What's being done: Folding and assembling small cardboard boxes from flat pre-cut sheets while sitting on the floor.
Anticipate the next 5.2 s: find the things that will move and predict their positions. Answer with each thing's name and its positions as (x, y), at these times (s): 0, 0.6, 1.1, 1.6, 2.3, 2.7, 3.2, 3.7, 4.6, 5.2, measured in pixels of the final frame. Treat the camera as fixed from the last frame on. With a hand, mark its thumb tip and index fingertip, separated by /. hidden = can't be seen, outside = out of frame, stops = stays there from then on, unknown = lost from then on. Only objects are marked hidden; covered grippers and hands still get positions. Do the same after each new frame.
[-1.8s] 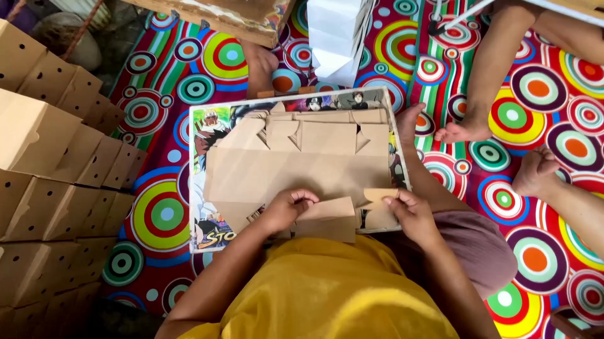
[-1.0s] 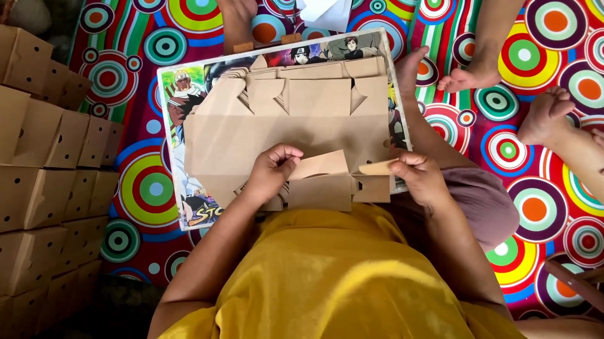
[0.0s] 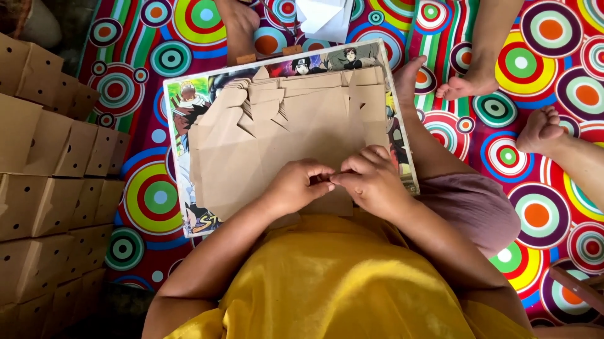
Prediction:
brown cardboard box blank: (311, 151) (252, 114) (299, 134) (302, 142) (300, 140) (312, 143) (387, 194) (338, 175) (335, 188) (326, 188)
left hand: (330, 186)/(334, 175) (227, 136)/(225, 132) (302, 167)/(288, 154) (307, 170)/(294, 155) (320, 173)/(311, 156) (349, 195)/(343, 162) (312, 244)/(313, 197) (312, 211)/(294, 212) (319, 214)/(324, 171) (284, 198)/(287, 189)
right hand: (331, 176)/(342, 183) (352, 188)/(369, 164) (347, 180)/(346, 170) (355, 165)/(344, 174) (358, 161)/(344, 168) (353, 159)/(351, 151) (390, 123)/(384, 128) (404, 146)/(405, 130) (342, 196)/(334, 193) (376, 184)/(372, 169)

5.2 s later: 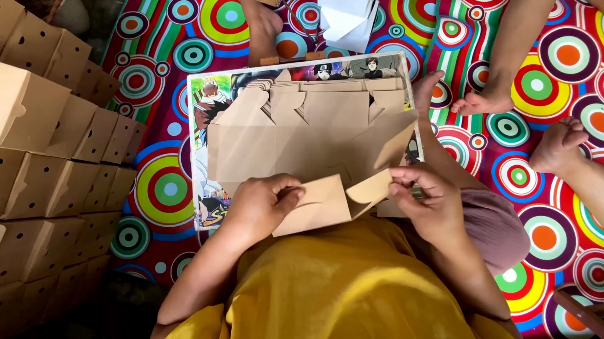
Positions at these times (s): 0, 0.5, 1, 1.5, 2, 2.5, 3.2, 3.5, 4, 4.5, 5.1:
brown cardboard box blank: (340, 188) (344, 195) (343, 192) (339, 198) (340, 193) (340, 195) (330, 142) (314, 142) (318, 151) (319, 140) (327, 148)
left hand: (297, 195)/(300, 187) (323, 202)/(331, 195) (327, 204)/(336, 195) (312, 187)/(308, 171) (274, 186)/(274, 193) (314, 186)/(303, 199) (317, 158)/(317, 150) (307, 144)/(314, 153) (309, 152)/(316, 151) (320, 155)/(326, 158) (362, 178)/(366, 150)
right hand: (390, 188)/(387, 173) (366, 192)/(355, 193) (357, 198)/(349, 201) (351, 212)/(345, 206) (366, 192)/(361, 190) (355, 200)/(353, 207) (330, 196)/(343, 166) (323, 183)/(330, 158) (340, 195)/(330, 187) (352, 175)/(347, 168) (363, 159)/(381, 127)

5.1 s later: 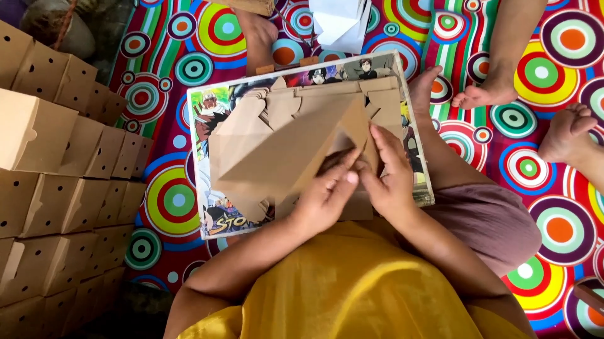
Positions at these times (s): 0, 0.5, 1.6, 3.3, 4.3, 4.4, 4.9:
brown cardboard box blank: (321, 151) (337, 141) (341, 155) (329, 147) (322, 143) (320, 143) (322, 150)
left hand: (356, 178)/(359, 150) (314, 165)/(308, 139) (312, 167)/(305, 151) unknown
right hand: (358, 159)/(373, 126) (377, 149)/(398, 134) (371, 158)/(374, 162) (337, 173)/(336, 160) (359, 159)/(362, 152) (358, 162)/(360, 149) (359, 170)/(361, 141)

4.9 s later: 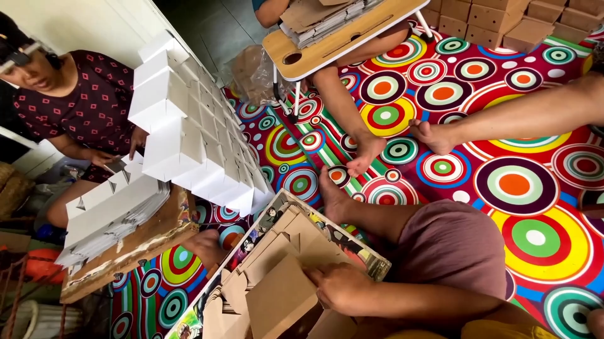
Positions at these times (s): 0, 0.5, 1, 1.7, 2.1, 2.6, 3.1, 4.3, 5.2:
brown cardboard box blank: (281, 299) (278, 299) (283, 302) (286, 299) (292, 297) (294, 298) (291, 299) outside hidden
brown cardboard box blank: (307, 250) (307, 250) (307, 250) (307, 250) (307, 250) (307, 250) (307, 250) (307, 250) (244, 329)
right hand: (319, 291)/(306, 268) (307, 337)/(287, 302) (311, 325)/(296, 312) (317, 322)/(306, 317) (323, 317)/(314, 314) (326, 316)/(318, 312) (332, 328)/(312, 311) (371, 233)/(361, 219) (358, 279)/(342, 260)

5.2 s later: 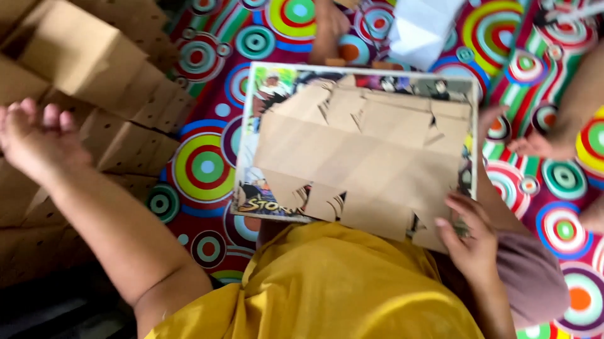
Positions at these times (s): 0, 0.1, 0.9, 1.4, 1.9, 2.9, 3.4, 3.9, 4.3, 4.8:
brown cardboard box blank: (354, 165) (362, 159) (375, 156) (386, 160) (382, 164) (415, 167) (390, 152) (398, 159) (391, 163) (440, 182)
left hand: (12, 110)/(7, 104) (36, 106)/(45, 100) (336, 219)/(361, 206) (349, 174)/(357, 170) (365, 179)/(373, 180) (374, 167)/(380, 169) (361, 164)/(354, 150) (387, 196)/(383, 174) (394, 203)/(389, 171) (421, 264)/(440, 244)
right hand: (438, 224)/(447, 201) (415, 242)/(426, 207) (442, 247)/(441, 222) (463, 214)/(465, 203) (421, 195)/(416, 200) (434, 207)/(441, 199) (407, 209)/(421, 196) (416, 194)/(416, 186) (416, 189)/(419, 181) (483, 159)/(470, 161)

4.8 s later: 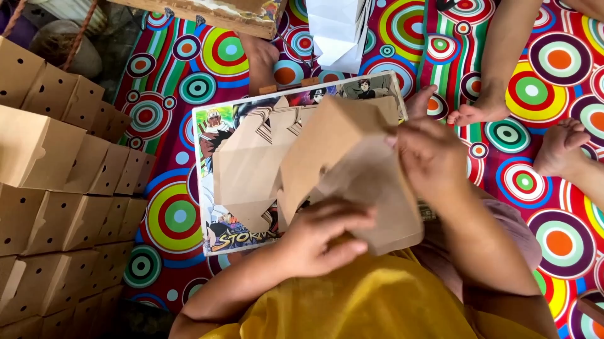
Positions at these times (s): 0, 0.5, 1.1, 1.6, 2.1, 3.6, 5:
brown cardboard box blank: (349, 169) (350, 179) (347, 166) (342, 168) (340, 177) (338, 184) (331, 192)
left hand: (365, 246)/(376, 223) (306, 256)/(324, 218) (270, 205)/(298, 198) (321, 216)/(314, 215) (327, 203)/(323, 202) (312, 184)/(314, 185) (280, 198)/(283, 183)
right hand: (398, 135)/(389, 141) (430, 88)/(381, 96) (436, 90)/(417, 90) (392, 138)/(385, 137) (383, 180)/(377, 159) (377, 182)/(376, 179) (347, 201)/(344, 193)

